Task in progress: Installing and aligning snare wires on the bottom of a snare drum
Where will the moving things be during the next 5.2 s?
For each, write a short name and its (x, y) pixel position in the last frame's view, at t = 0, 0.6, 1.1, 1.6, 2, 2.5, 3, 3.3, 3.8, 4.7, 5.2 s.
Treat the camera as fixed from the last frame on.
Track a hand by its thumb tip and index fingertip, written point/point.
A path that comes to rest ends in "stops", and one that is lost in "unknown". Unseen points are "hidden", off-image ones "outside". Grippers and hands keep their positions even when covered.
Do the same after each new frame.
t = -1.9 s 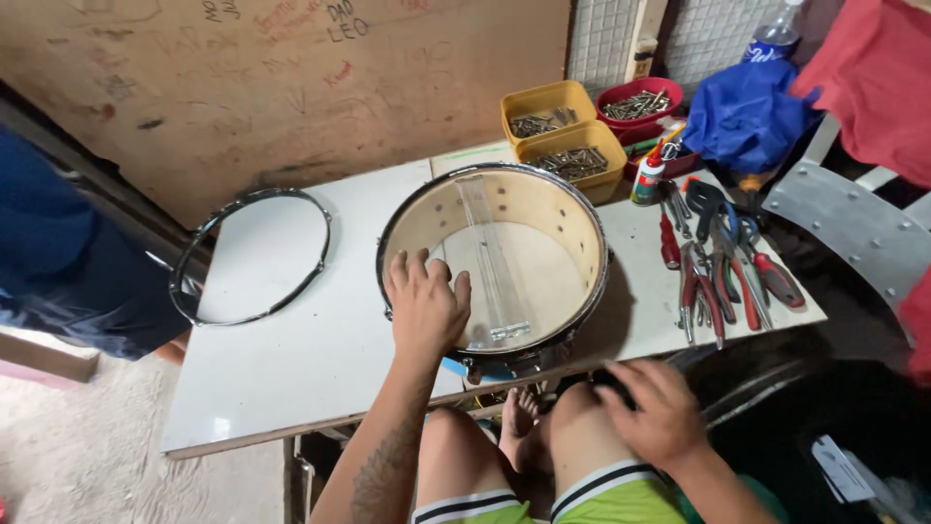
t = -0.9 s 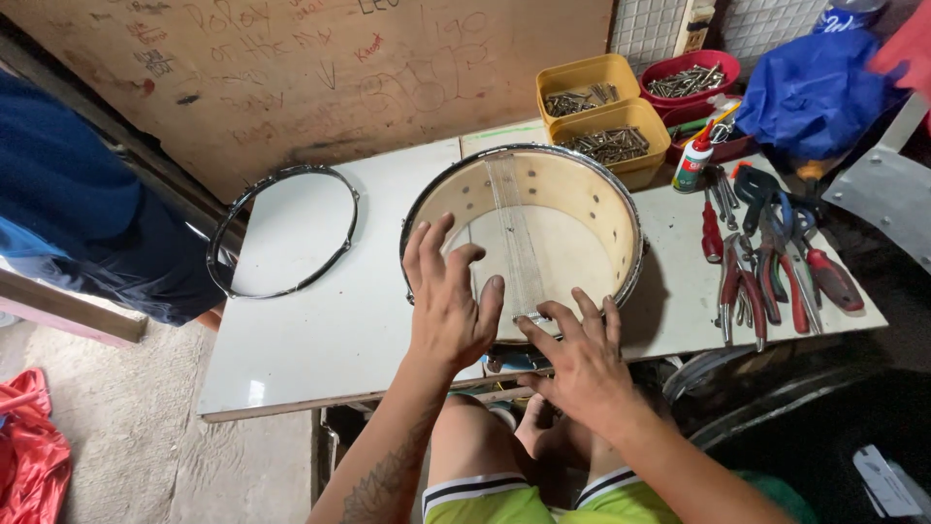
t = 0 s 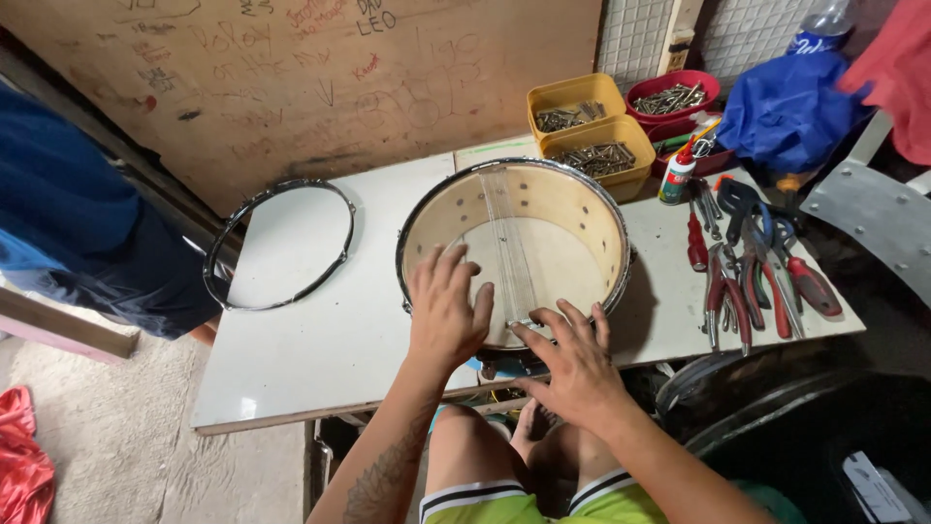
left hand: (492, 287)/(479, 270) (499, 234)/(492, 212) (517, 221)/(507, 197) (515, 204)/(498, 178) (519, 199)/(498, 177) (494, 177)/(478, 180) (499, 174)/(479, 171) stops
right hand: (514, 383)/(515, 326) (513, 379)/(517, 329) (512, 378)/(518, 327) (517, 378)/(522, 331) (519, 378)/(522, 331) (517, 378)/(523, 329) (511, 370)/(518, 329) (513, 363)/(517, 328) stops

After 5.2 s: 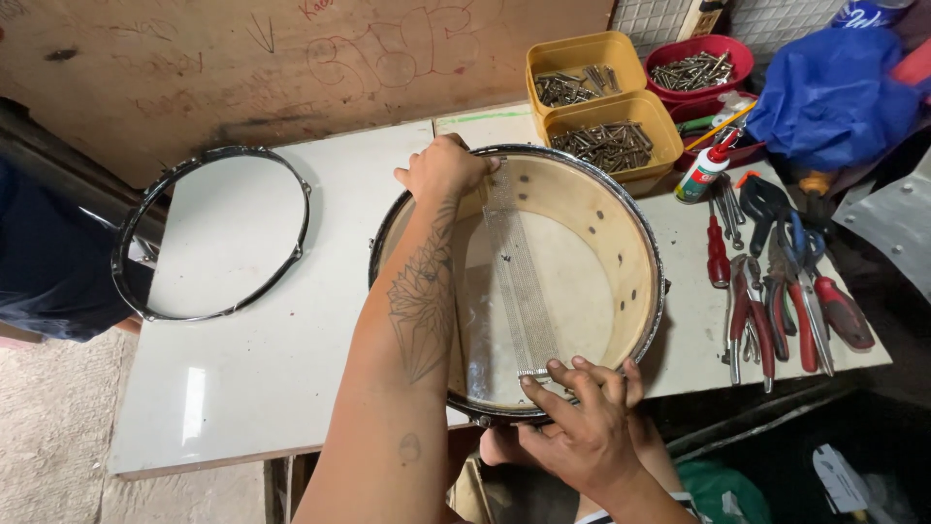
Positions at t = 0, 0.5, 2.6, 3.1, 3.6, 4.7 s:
snare wire strip with one loose end: (518, 268) (518, 269) hidden hidden (479, 247) (420, 307)
snare wire strip with two end plates: hidden hidden outside outside outside (688, 357)
right hand: (522, 416)/(524, 386) (519, 419)/(524, 386) outside outside outside (880, 493)/(883, 466)

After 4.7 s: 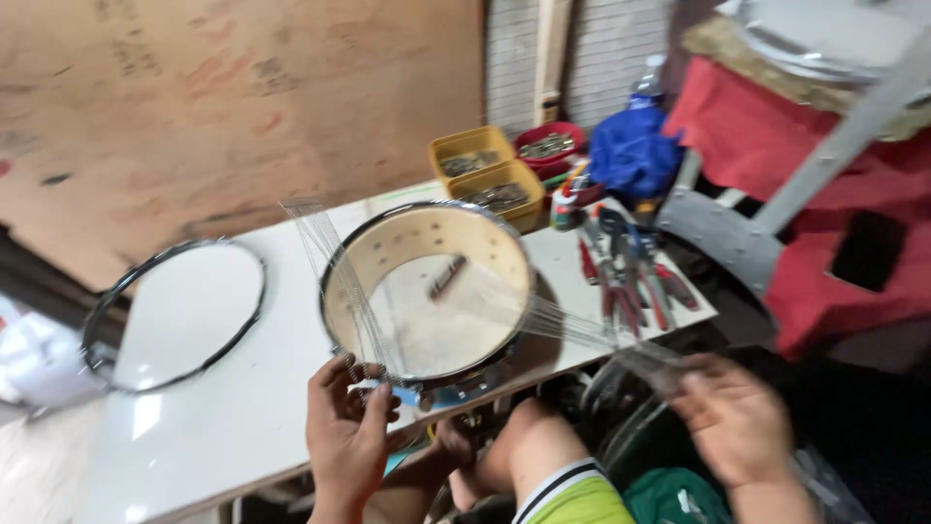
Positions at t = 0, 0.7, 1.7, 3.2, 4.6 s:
snare wire strip with one loose end: (342, 291) (342, 323) (627, 367) hidden hidden
snare wire strip with two end plates: (553, 320) (431, 298) (434, 292) (434, 292) (440, 285)
left hand: (382, 388)/(351, 361) (374, 398)/(347, 374) (598, 376)/(565, 323) (453, 343)/(433, 329) (411, 365)/(399, 349)
right hand: (690, 384)/(688, 365) (471, 377)/(478, 335) (647, 432)/(636, 424) unknown

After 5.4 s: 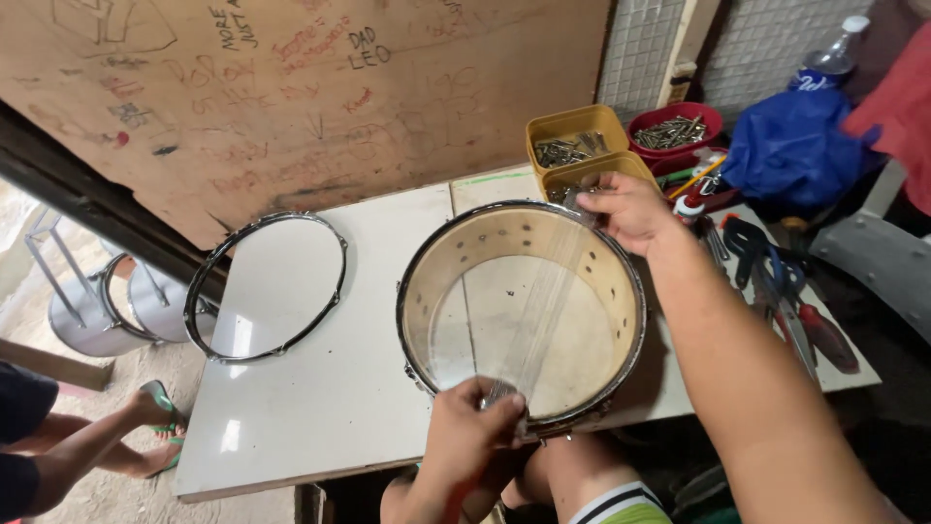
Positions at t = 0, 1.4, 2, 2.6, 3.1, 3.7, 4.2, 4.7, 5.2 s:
snare wire strip with two end plates: (538, 306) (535, 322) (526, 312) (519, 306) stops
left hand: (523, 397)/(515, 405) (569, 442)/(545, 401) (569, 409)/(543, 363) (529, 353)/(515, 324) (479, 337)/(481, 316) (480, 344)/(483, 323) (482, 345)/(483, 326) (499, 347)/(489, 332) (503, 345)/(492, 330)
right hand: (580, 200)/(585, 187) (516, 226)/(515, 211) (513, 228)/(514, 212) (553, 370)/(552, 341) (573, 325)/(560, 303) (567, 334)/(560, 319) (564, 339)/(560, 321) (560, 347)/(560, 328) (556, 352)/(556, 332)

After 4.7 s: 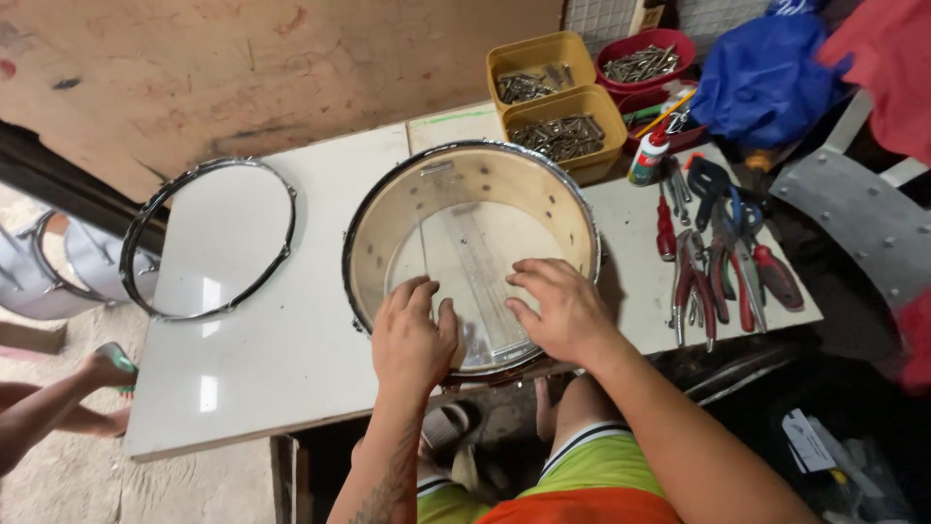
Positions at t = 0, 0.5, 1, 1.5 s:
left hand: (447, 302)/(437, 287) (450, 301)/(438, 285) (450, 296)/(439, 284) (439, 266)/(417, 260)
right hand: (510, 302)/(510, 281) (506, 307)/(508, 285) (507, 304)/(505, 284) (499, 317)/(500, 304)

